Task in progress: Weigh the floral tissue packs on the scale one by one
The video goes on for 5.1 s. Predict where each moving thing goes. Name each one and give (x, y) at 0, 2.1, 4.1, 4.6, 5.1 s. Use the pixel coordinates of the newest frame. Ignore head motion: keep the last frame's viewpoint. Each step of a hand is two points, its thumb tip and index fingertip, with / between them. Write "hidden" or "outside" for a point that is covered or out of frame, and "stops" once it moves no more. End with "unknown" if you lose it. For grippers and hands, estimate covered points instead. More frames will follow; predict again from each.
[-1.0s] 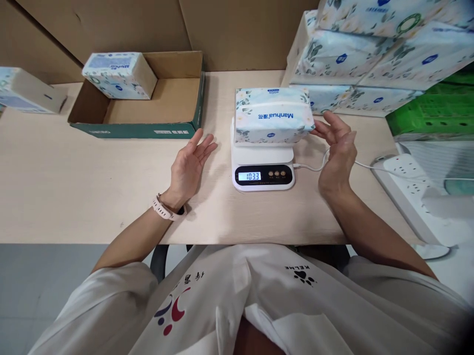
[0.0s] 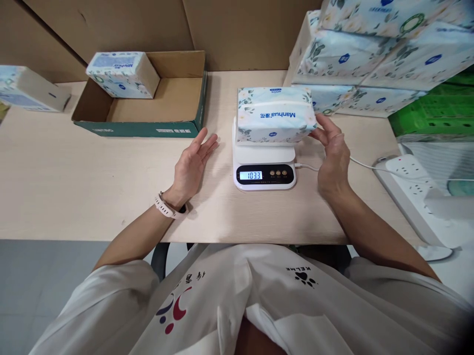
floral tissue pack: (276, 114) (388, 112) (379, 126) stops
floral tissue pack: (123, 75) (123, 75) (141, 72) (252, 105) (267, 125)
left hand: (195, 140)/(213, 131) (348, 169)/(333, 161) (91, 31)/(131, 61) (217, 89)/(240, 99) unknown
right hand: (339, 137)/(315, 115) (458, 87)/(444, 114) (126, 6)/(138, 53) (313, 93)/(282, 95) (332, 128)/(309, 119)

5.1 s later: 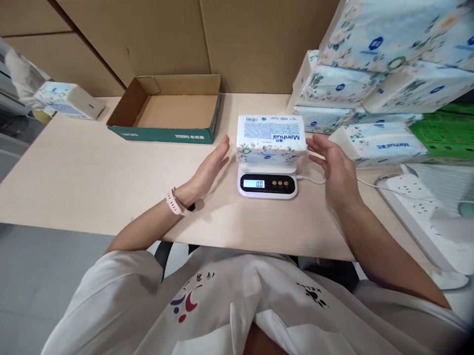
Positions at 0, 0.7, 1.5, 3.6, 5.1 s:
floral tissue pack: (70, 101) (70, 101) (70, 101) (70, 101) (27, 94)
right hand: (329, 143)/(310, 135) (346, 145)/(313, 139) (350, 152)/(312, 140) (317, 192)/(327, 122) (192, 244)/(193, 239)

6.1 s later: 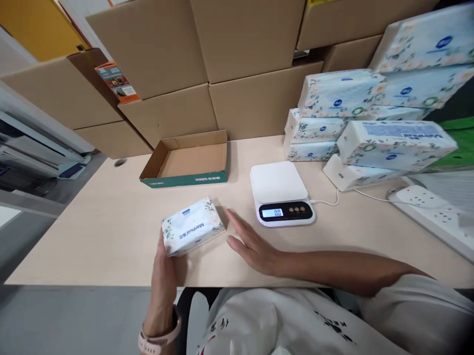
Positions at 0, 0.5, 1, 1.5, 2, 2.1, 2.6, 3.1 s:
floral tissue pack: (188, 160) (278, 160) (282, 170) stops
right hand: (222, 238)/(222, 208) (327, 183)/(308, 147) (330, 183)/(315, 161) (359, 179)/(334, 161) (364, 180)/(333, 162) (362, 180)/(333, 162) (362, 180)/(331, 163) (357, 180)/(328, 165)

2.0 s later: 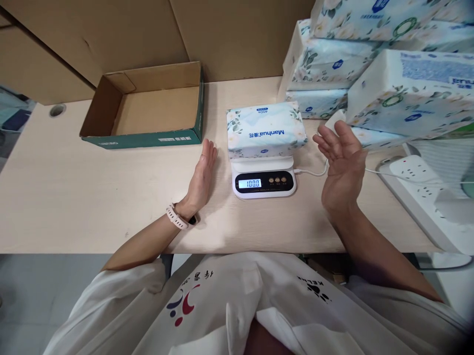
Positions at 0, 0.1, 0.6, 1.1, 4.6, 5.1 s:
floral tissue pack: (413, 95) (413, 95) (413, 95) (413, 95) (325, 126) (281, 126)
left hand: (202, 151)/(211, 133) (203, 151)/(212, 133) (203, 152)/(214, 134) (203, 152)/(215, 135) (309, 110)/(308, 99) (235, 75)/(255, 72)
right hand: (362, 150)/(331, 122) (361, 150)/(331, 123) (361, 150)/(328, 124) (353, 150)/(323, 127) unknown

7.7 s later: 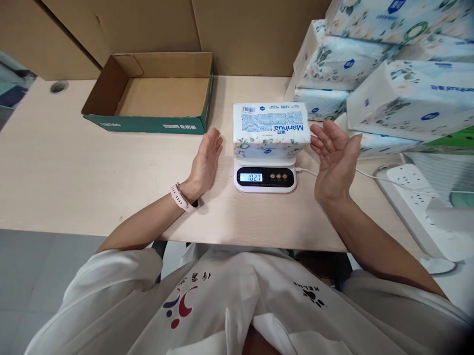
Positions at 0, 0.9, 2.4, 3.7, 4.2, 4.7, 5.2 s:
floral tissue pack: (270, 130) (270, 130) (143, 88) (130, 75) stops
floral tissue pack: (413, 100) (413, 100) (413, 100) (413, 100) (356, 87) (272, 127) (276, 124)
left hand: (203, 132)/(215, 123) (224, 131)/(225, 114) (148, 106)/(126, 58) (353, 26)/(352, 32) (322, 59)/(328, 69) (229, 126)/(238, 116) (212, 138)/(221, 130)

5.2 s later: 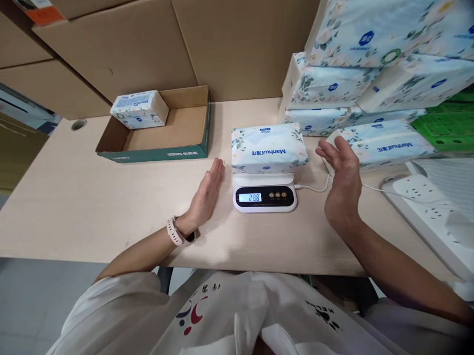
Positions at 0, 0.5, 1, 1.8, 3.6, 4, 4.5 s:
floral tissue pack: (268, 148) (268, 148) (268, 148) (268, 148) (165, 100) (178, 119) (164, 107)
left hand: (209, 166)/(219, 154) (208, 169)/(222, 154) (209, 169)/(222, 155) (208, 169)/(222, 155) (163, 107)/(142, 83) (188, 131)/(180, 114) (222, 105)/(221, 86)
right hand: (342, 167)/(332, 136) (352, 168)/(335, 138) (349, 167)/(335, 139) (356, 170)/(335, 139) (189, 114)/(193, 92) (232, 159)/(225, 137) (437, 135)/(451, 116)

